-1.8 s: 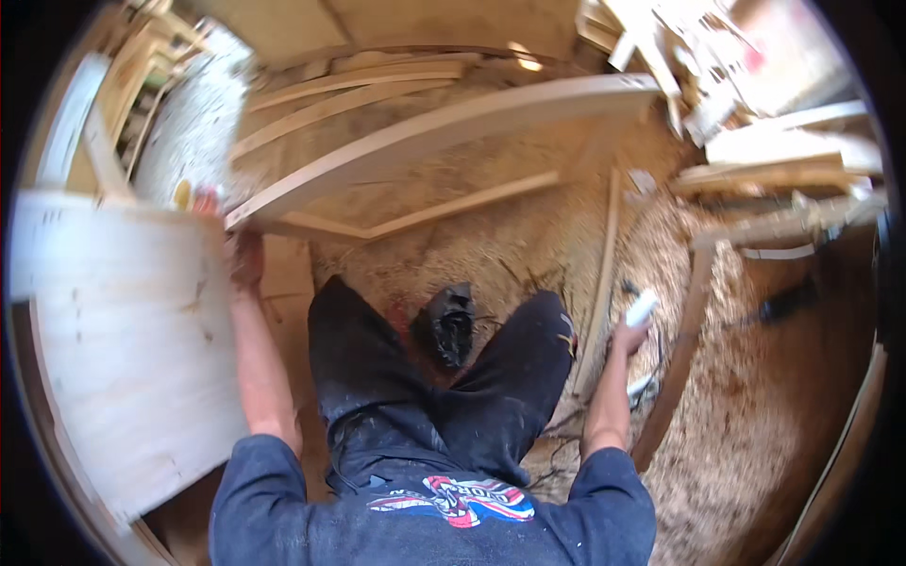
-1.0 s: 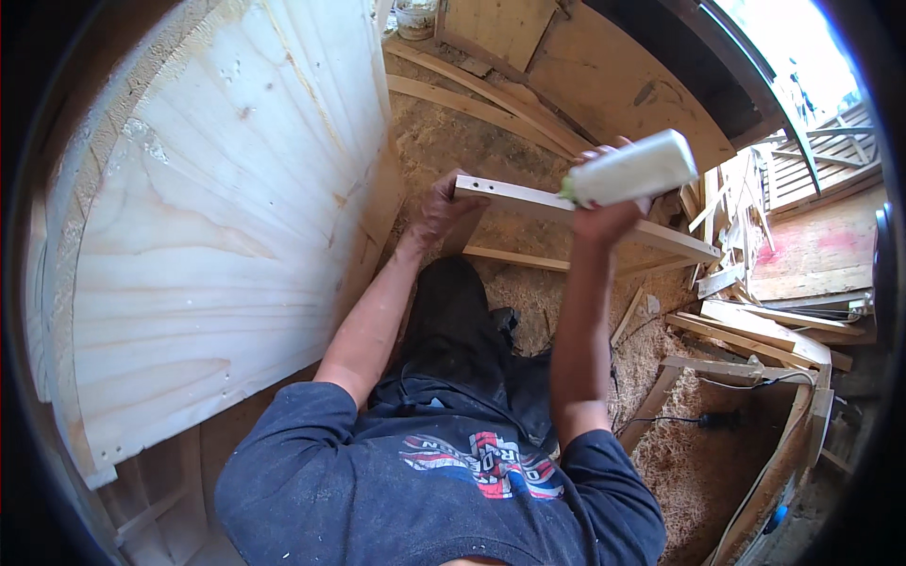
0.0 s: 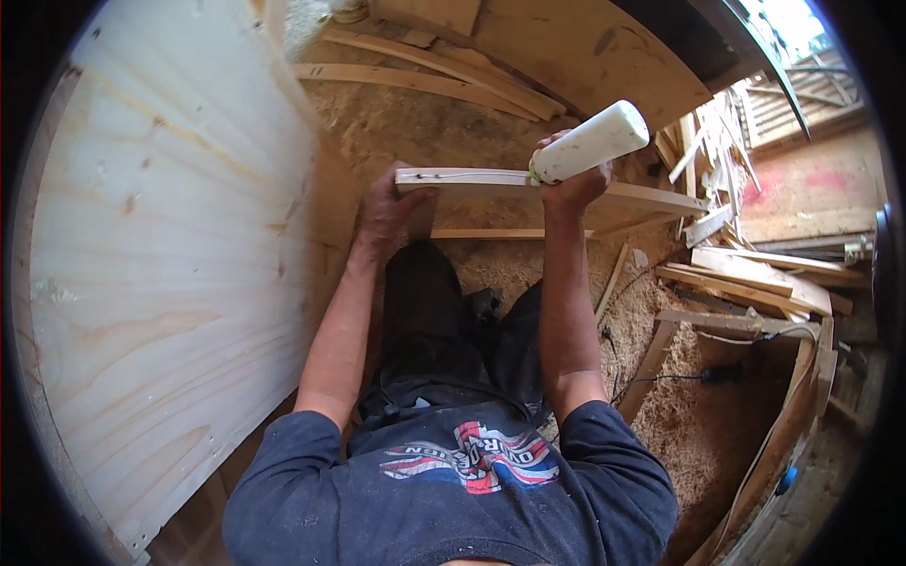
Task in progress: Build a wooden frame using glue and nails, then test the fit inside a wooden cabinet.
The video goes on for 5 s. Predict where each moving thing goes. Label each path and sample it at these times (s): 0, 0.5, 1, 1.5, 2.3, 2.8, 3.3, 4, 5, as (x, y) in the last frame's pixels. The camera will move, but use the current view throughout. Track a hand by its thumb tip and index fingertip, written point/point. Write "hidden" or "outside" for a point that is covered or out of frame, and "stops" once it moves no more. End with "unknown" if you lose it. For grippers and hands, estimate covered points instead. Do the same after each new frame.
rectangular wooden frame: (521, 191) (552, 196) (558, 196) (564, 196) (529, 192) (540, 173) (530, 159) (520, 175) (514, 171)
white glue bottle: (590, 144) (697, 186) (726, 200) (740, 201) (653, 150) (617, 354) (597, 384) stops
long thin wooden strip: (606, 294) (606, 294) (606, 294) (606, 294) (606, 294) (606, 294) (621, 338) (745, 264) (513, 155)
left hand: (430, 191)/(423, 180) (421, 190)/(415, 179) (402, 197)/(396, 185) (391, 197)/(389, 182) (401, 193)/(397, 179) (382, 178)/(383, 163) (359, 162)/(359, 133) (356, 149)/(356, 138) (390, 157)/(389, 140)
right hand: (592, 142)/(580, 127) (686, 179)/(683, 170) (726, 200)/(723, 189) (735, 200)/(738, 194) (637, 147)/(625, 128) (606, 351)/(610, 357) (555, 364)/(565, 365) (694, 315)/(687, 294) (650, 208)/(649, 189)

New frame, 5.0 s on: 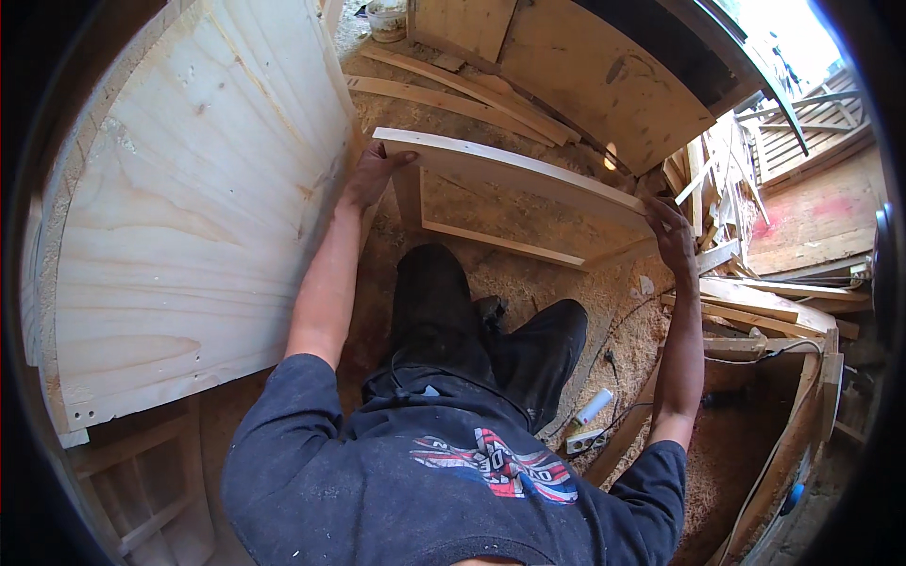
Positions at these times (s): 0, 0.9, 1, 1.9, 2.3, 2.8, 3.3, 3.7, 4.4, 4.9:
rectangular wooden frame: (521, 175) (586, 194) (603, 188) (587, 212) (586, 230) (566, 220) stops
long thin wooden strip: (521, 160) (593, 185) (548, 160) (592, 199) (585, 207) (586, 208) (572, 201) (566, 200) (560, 201) (558, 199)
left hand: (412, 155)/(413, 141) (596, 180)/(597, 157) (616, 194)/(627, 172) (600, 212)/(611, 207) (601, 230)/(613, 218) (646, 260)/(658, 249) (652, 252)/(657, 244) (650, 251)/(656, 242) stops
right hand: (648, 218)/(647, 200) (636, 200)/(629, 196) (640, 201)/(650, 188) (641, 259)/(653, 250) (653, 265)/(663, 252) (656, 262)/(661, 249) (653, 259)/(661, 247) stops

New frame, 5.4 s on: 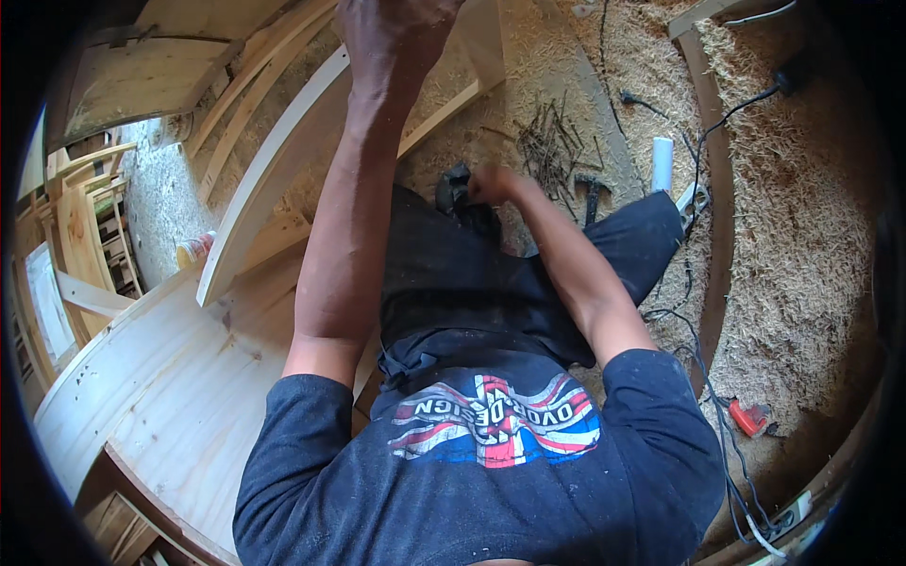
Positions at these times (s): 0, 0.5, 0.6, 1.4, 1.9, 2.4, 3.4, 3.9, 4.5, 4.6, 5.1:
rectangular wooden frame: (326, 120) (328, 111) (334, 108) (321, 118) (322, 118) (320, 114) (316, 120) (319, 122) (311, 129) (308, 125) (304, 112)
claw hammer: (592, 202) (592, 202) (592, 202) hidden hidden (679, 178) hidden outside (626, 62) (611, 64) (577, 4)
right hand: (477, 200)/(473, 199) (458, 207)/(460, 207) (462, 201)/(462, 199) outside (598, 216)/(600, 221) (666, 196)/(676, 193) unknown

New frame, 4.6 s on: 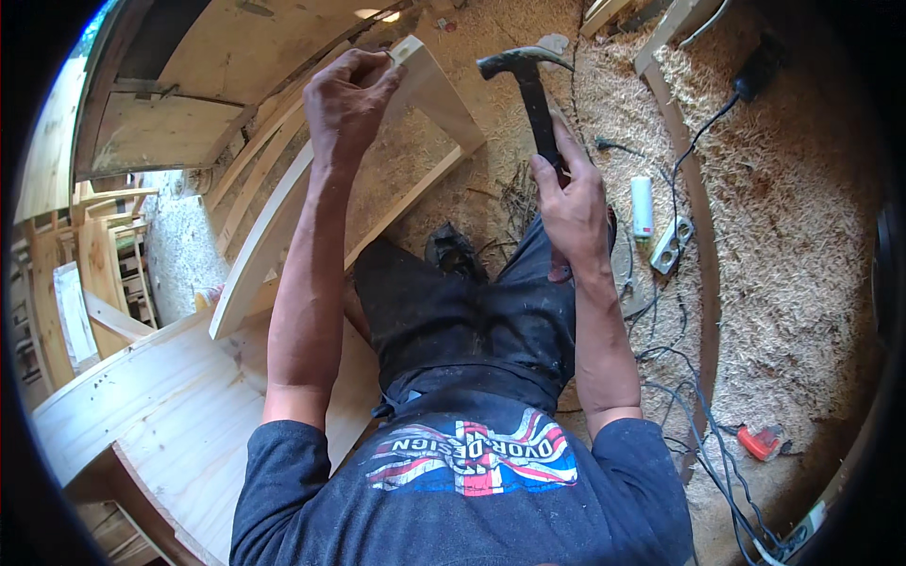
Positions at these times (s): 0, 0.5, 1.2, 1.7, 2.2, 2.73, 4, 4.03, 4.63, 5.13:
rectangular wooden frame: (297, 201) (291, 193) (304, 186) (308, 200) (310, 197) (311, 196) (317, 169) (316, 176) (322, 178) (275, 240)
long thin wooden strip: (290, 180) (285, 178) (294, 170) (296, 187) (297, 185) (298, 185) (287, 177) (289, 179) (292, 190) (279, 206)
claw hammer: (539, 120) (501, 72) (490, 31) (338, 3) hidden (379, 53) hidden hidden hidden hidden
left hand: (401, 71)/(388, 59) (385, 80)/(370, 68) (402, 70)/(369, 47) (407, 67)/(361, 35) (426, 74)/(379, 31) (428, 72)/(387, 27) (321, 154)/(305, 136) (322, 151)/(306, 134) (328, 161)/(307, 146) (318, 169)/(301, 156)
right hand: (538, 161)/(553, 120) (518, 106)/(506, 72) (530, 85)/(514, 23) (490, 44)/outside unknown

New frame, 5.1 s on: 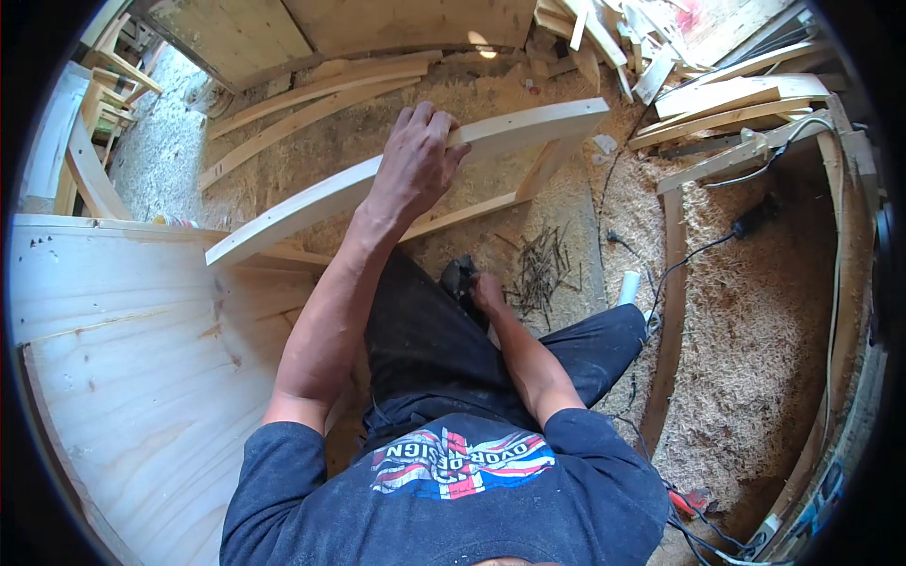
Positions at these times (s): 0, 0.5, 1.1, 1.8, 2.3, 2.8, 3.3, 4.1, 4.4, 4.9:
rectangular wooden frame: (371, 190) (384, 193) (384, 186) (458, 159) (409, 176) (414, 174) (407, 176) (414, 182) (410, 180) (401, 187)
long thin wooden strip: (399, 158) (422, 160) (421, 152) (436, 153) (408, 155) (414, 151) (405, 157) (411, 163) stops
claw hammer: hidden hidden hidden hidden (592, 386) (593, 389) (649, 355) (675, 101) (629, 145) (855, 176)
small metal nail: hidden hidden hidden (504, 125) (523, 110) (536, 120) (520, 122) (523, 130) (520, 135) (523, 141)
left hand: (465, 149)/(458, 129) (473, 152)/(467, 132) (480, 148)/(471, 127) (482, 124)/(481, 118) (530, 114)/(528, 106) (524, 118)/(519, 108) (520, 124)/(517, 114) (529, 132)/(528, 127) (526, 134)/(522, 126) (506, 157)/(497, 139)
right hand: (471, 282)/(470, 283) (462, 291)/(463, 292) (485, 279)/(486, 280) (564, 183)/(573, 166) (567, 369)/(580, 369) (574, 366)/(583, 369) (634, 349)/(637, 348) (661, 165)/(676, 102) (636, 181)/(650, 123) (775, 194)/(800, 127)

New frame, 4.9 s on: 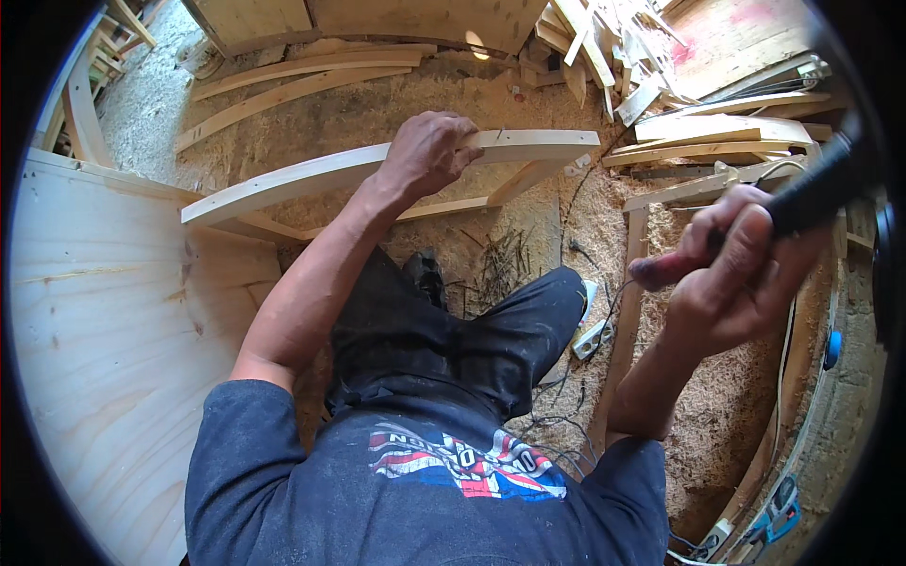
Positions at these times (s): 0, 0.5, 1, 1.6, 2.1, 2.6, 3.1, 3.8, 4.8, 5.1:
rectangular wooden frame: (371, 171) (376, 169) (363, 178) (367, 180) (388, 158) (422, 116) (416, 106) (423, 96) (422, 143) (420, 148)
long thin wooden strip: (379, 153) (385, 153) (373, 161) (379, 161) (393, 140) (422, 95) (418, 86) (423, 75) (427, 126) (421, 130)
claw hammer: (807, 198) (593, 152) (612, 123) (565, 166) (503, 305) (473, 281) (473, 281) (473, 281) (462, 288) (522, 231)
left hand: (475, 153)/(469, 135) (474, 154)/(473, 135) (475, 163)/(473, 143) (479, 163)/(474, 141) (366, 154)/(355, 138) (426, 108)/(413, 89) (413, 96)/(401, 80) (413, 89)/(403, 74) (425, 117)/(422, 111) (423, 119)/(419, 115)
right hand: (724, 204)/(755, 151) (599, 217)/(593, 187) (616, 195)/(621, 151) (578, 203)/(583, 159) (476, 292)/(479, 277) (427, 288)/(429, 284) (409, 284)/(410, 287) (443, 234)/(442, 232) (462, 298)/(470, 292) (508, 259)/(516, 245)

